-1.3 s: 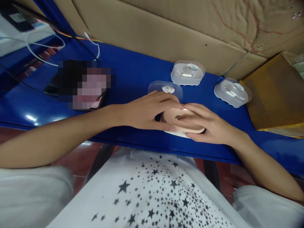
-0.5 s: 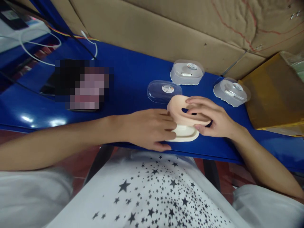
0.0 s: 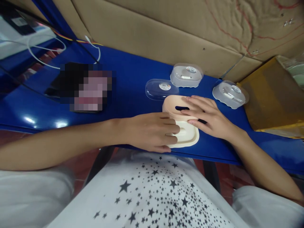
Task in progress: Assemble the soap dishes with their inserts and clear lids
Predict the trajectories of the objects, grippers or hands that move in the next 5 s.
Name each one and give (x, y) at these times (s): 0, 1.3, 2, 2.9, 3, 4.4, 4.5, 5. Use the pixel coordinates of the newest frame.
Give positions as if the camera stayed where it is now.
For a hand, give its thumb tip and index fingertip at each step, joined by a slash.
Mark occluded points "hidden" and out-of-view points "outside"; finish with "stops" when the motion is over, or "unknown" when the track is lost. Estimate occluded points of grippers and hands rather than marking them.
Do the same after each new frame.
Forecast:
peach slotted soap dish insert: (183, 108) (166, 97) (148, 80) stops
cream soap dish base: (181, 134) (180, 126) (164, 105) (160, 104) stops
grey slotted soap dish insert: (186, 79) (186, 79) (198, 96) (195, 107) (194, 108) (184, 88) stops
clear lid with sticker: (188, 72) (188, 72) (200, 90) (185, 75) stops
left hand: (171, 148)/(168, 142) (168, 139)/(184, 116) (162, 113)/(169, 97) (170, 121)/(176, 111) (170, 121)/(176, 111) (169, 124)/(177, 115) stops
right hand: (190, 121)/(180, 111) (198, 95)/(195, 79) (197, 104)/(196, 82) (196, 123)/(189, 102) (196, 126)/(190, 106) (198, 104)/(191, 99) (197, 106)/(191, 100) (192, 114)/(190, 110)

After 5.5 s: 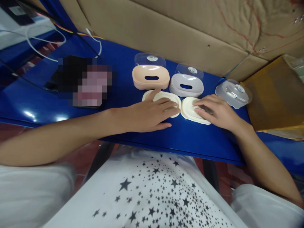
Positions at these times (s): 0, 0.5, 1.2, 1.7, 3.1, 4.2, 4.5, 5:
clear lid with sticker: (236, 91) (236, 91) (236, 91) (236, 91) (234, 89) (231, 85) (214, 89) (214, 86)
left hand: (170, 122)/(179, 114) (169, 122)/(179, 114) (170, 121)/(179, 113) (169, 122)/(179, 114) (170, 117)/(173, 110) stops
right hand: (196, 111)/(192, 107) (207, 105)/(204, 102) (213, 106)/(210, 102) (215, 109)/(215, 103) (222, 94)/(229, 80) (222, 91)/(232, 77) (208, 98)/(213, 80) (210, 93)/(216, 79)

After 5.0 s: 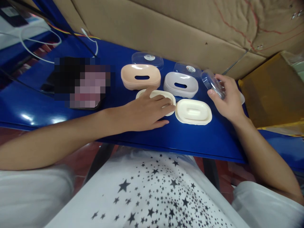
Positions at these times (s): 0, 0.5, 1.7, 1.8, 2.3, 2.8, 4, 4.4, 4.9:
grey slotted soap dish insert: (240, 98) (240, 98) (240, 98) (240, 98) (230, 88) (231, 88) (233, 97) (237, 92) (221, 93)
right hand: (209, 91)/(214, 77) (206, 94)/(207, 82) (218, 91)/(219, 83) (218, 91)/(218, 83) (224, 98)/(223, 83) (226, 95)/(231, 83) (224, 99)/(230, 94) (231, 92)/(235, 92) (220, 96)/(218, 92)

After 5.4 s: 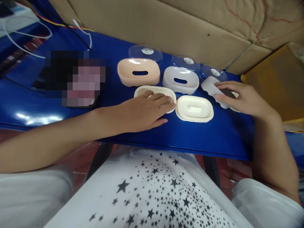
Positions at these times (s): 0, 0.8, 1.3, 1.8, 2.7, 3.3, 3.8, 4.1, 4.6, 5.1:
peach slotted soap dish insert: (139, 72) (139, 72) (139, 72) (139, 72) (139, 72) (139, 72) (140, 74) (139, 77) (166, 86) (164, 101)
grey slotted soap dish insert: (217, 91) (215, 90) (213, 88) (212, 83) stops
left hand: (165, 117)/(174, 106) (165, 117)/(174, 106) (165, 117)/(174, 107) (167, 116)/(174, 112) (159, 89)/(167, 82) (149, 86)/(163, 77) (150, 85)/(161, 77) (151, 86)/(161, 78) (170, 105)/(188, 103) (173, 117)/(184, 114)
right hand: (215, 97)/(212, 90) (223, 89)/(224, 91) (221, 87)/(222, 79) (206, 92)/(199, 88) (202, 96)/(197, 91) (201, 98)/(195, 92) (199, 102)/(193, 95) (200, 100)/(196, 92) (191, 114)/(190, 87) (185, 124)/(181, 95)

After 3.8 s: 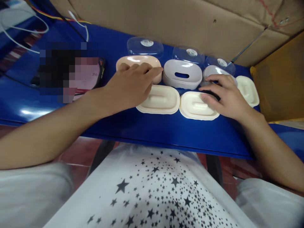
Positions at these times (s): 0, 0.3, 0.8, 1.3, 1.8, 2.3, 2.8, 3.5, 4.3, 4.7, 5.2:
peach slotted soap dish insert: (139, 67) (138, 71) (166, 79) (164, 97) (168, 102) (168, 100) (171, 101) (173, 101) (164, 96) (164, 94) (163, 93)
cream soap dish base: (158, 99) (158, 99) (158, 99) (158, 99) (158, 99) (158, 99) (169, 116) (175, 117) (171, 112) (170, 110) (171, 109)
left hand: (149, 80)/(161, 70) (151, 81)/(162, 72) (171, 101)/(190, 99) (174, 114)/(186, 111) (170, 117)/(184, 113) (151, 112)/(175, 89) (159, 112)/(175, 96) (166, 117)/(179, 106) (163, 108)/(168, 93) (163, 107)/(169, 91) (166, 105)/(169, 87)
right hand: (203, 97)/(196, 91) (204, 95)/(199, 87) (194, 111)/(193, 81) (187, 121)/(183, 90) (189, 116)/(183, 90) (190, 115)/(182, 95) (192, 114)/(185, 96) (201, 94)/(197, 76) (202, 87)/(197, 88) (196, 92)/(192, 87) (202, 88)/(193, 86)

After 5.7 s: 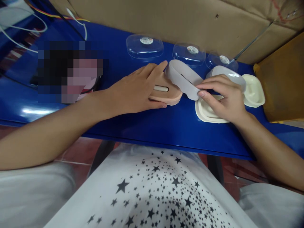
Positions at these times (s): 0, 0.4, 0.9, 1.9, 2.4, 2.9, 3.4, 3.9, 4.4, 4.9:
peach slotted soap dish insert: (161, 90) (164, 92) (166, 98) (166, 99) (167, 100) (168, 100) (168, 101) (169, 101) (170, 103) (170, 104)
grey slotted soap dish insert: (185, 79) (183, 81) (179, 84) (177, 84) (178, 84) (179, 84) (179, 83) (178, 84) (176, 88) (176, 88)
left hand: (168, 105)/(171, 65) (171, 105)/(178, 58) (175, 108)/(171, 80) (166, 102)/(174, 81) (167, 103)/(172, 80) (168, 102)/(174, 80) (162, 101)/(172, 79) (163, 100)/(170, 79) (165, 105)/(175, 78) (163, 101)/(173, 80)
right hand: (199, 93)/(191, 88) (196, 99)/(189, 94) (195, 103)/(184, 99) (195, 104)/(187, 96) (193, 106)/(186, 96) (194, 105)/(184, 94) (193, 107)/(185, 93) (191, 109)/(186, 95) (189, 111)/(181, 100) (190, 112)/(181, 99)

